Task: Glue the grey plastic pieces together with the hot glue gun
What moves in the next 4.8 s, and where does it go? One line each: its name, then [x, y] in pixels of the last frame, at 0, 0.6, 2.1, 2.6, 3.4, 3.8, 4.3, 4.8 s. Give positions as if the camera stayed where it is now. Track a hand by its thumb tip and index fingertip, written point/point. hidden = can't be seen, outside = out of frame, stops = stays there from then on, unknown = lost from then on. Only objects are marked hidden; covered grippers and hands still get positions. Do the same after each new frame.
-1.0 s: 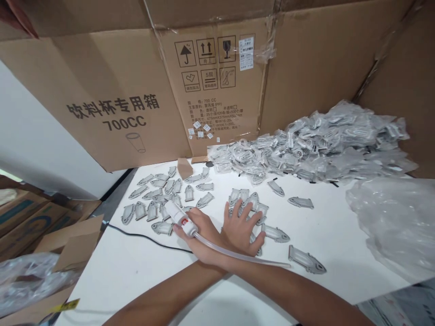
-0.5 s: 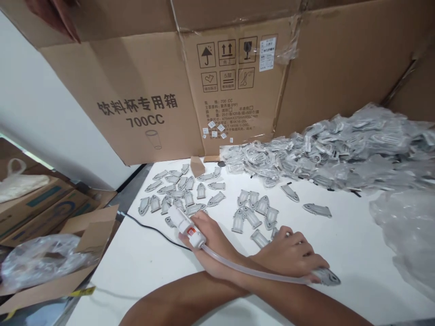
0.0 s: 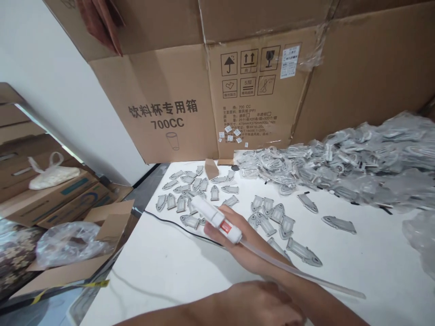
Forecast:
white hot glue gun: [215, 218] [226, 219] [220, 225] [221, 226] [226, 222] [225, 224] [230, 220] [230, 220]
grey fish-shaped plastic piece: [257, 242] [184, 199] [199, 203] [200, 203] [199, 202] stops
left hand: outside [193, 200]/[189, 197] [203, 206]/[199, 203] [203, 206]/[199, 203] [199, 205]/[197, 203] [198, 204]/[195, 200] [200, 204]/[197, 205] [201, 205]/[195, 199]
right hand: [206, 227]/[212, 234] [216, 221]/[224, 233] [211, 226]/[222, 238] [212, 227]/[223, 239] [213, 221]/[222, 238] [214, 225]/[222, 238] [218, 220]/[224, 233] [219, 221]/[224, 233]

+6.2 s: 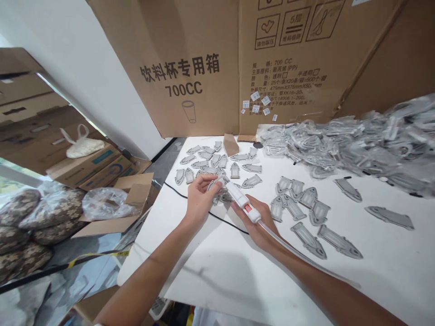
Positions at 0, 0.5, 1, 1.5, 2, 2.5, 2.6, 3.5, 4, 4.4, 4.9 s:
white hot glue gun: [242, 202] [243, 202] [242, 204] [243, 203] [244, 202] [241, 199] [241, 197] [242, 197] [240, 193] [240, 194] [244, 197]
grey fish-shaped plastic piece: [217, 183] [215, 185] [214, 185] [215, 184] [212, 185] [206, 175] [209, 165] [254, 166] [276, 166] stops
grey fish-shaped plastic piece: [283, 185] [283, 185] [283, 185] [283, 185] [283, 185] [283, 185] [283, 185] [284, 180] [297, 133] [199, 161] [224, 174]
left hand: [225, 181]/[217, 179] [223, 181]/[216, 179] [222, 182]/[216, 179] [222, 182]/[216, 179] [219, 182]/[216, 178] [216, 173]/[215, 168] [222, 164]/[220, 160] [284, 186]/[293, 178] [297, 146]/[298, 142] [209, 161]/[202, 161] [227, 178]/[221, 174]
right hand: [234, 205]/[244, 214] [234, 206]/[244, 216] [236, 206]/[247, 219] [236, 206]/[249, 218] [234, 202]/[246, 216] [235, 202]/[245, 213] [237, 200]/[245, 211] [239, 203]/[241, 204] [240, 203]/[243, 208] [238, 198]/[244, 209] [237, 200]/[245, 211]

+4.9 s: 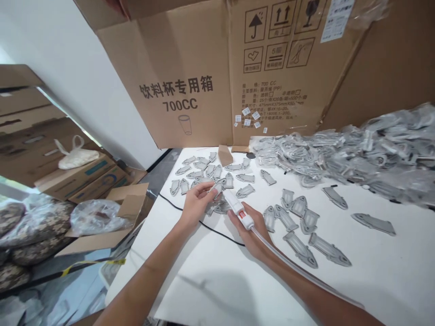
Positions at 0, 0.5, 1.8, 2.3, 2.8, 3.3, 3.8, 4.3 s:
grey fish-shaped plastic piece: [217, 187] [218, 189] [215, 189] [215, 187] [213, 185] [207, 184] [209, 187] [210, 189]
left hand: [220, 190]/[215, 186] [221, 191]/[217, 188] [221, 191]/[216, 188] [216, 191]/[216, 186] [216, 188]/[212, 185] [213, 187]/[207, 177] [214, 188]/[208, 184] [218, 190]/[211, 184]

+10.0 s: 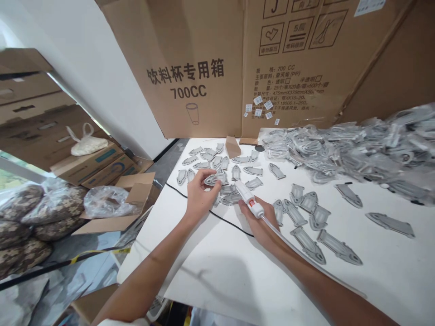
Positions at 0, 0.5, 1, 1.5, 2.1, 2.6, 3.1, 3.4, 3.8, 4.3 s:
white hot glue gun: [249, 198] [249, 198] [249, 198] [267, 197] [268, 197] [264, 213] [265, 213] [264, 202] [255, 200] [253, 201]
grey fish-shaped plastic piece: [278, 211] [278, 211] [278, 211] hidden hidden hidden hidden [237, 180] [227, 173] [231, 175]
grey fish-shaped plastic piece: [230, 198] [230, 198] [230, 198] [233, 211] [241, 197] hidden hidden hidden hidden hidden
left hand: [220, 181]/[217, 174] [211, 178]/[213, 171] [207, 181]/[217, 175] [238, 218]/[237, 209] [246, 200]/[245, 196] unknown
right hand: [241, 201]/[252, 214] [242, 201]/[253, 214] [242, 201]/[254, 215] [255, 196]/[258, 208] [260, 194]/[261, 205] [252, 206]/[251, 212] [253, 207]/[254, 215] [252, 200]/[250, 202] [245, 200]/[248, 211] [241, 201]/[248, 213]

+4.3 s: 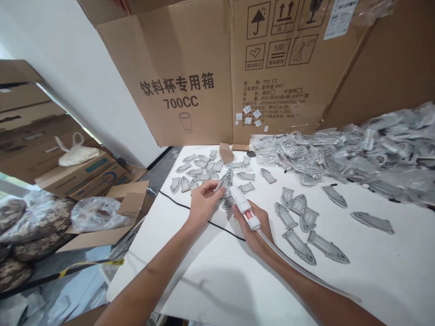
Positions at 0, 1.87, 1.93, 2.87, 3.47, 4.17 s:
grey fish-shaped plastic piece: [224, 182] [224, 183] [225, 183] [225, 181] [214, 178] [211, 180]
left hand: [228, 187]/[225, 186] [230, 189]/[228, 187] [229, 189]/[227, 187] [227, 188]/[225, 187] [220, 183]/[215, 179] [222, 184]/[215, 184]

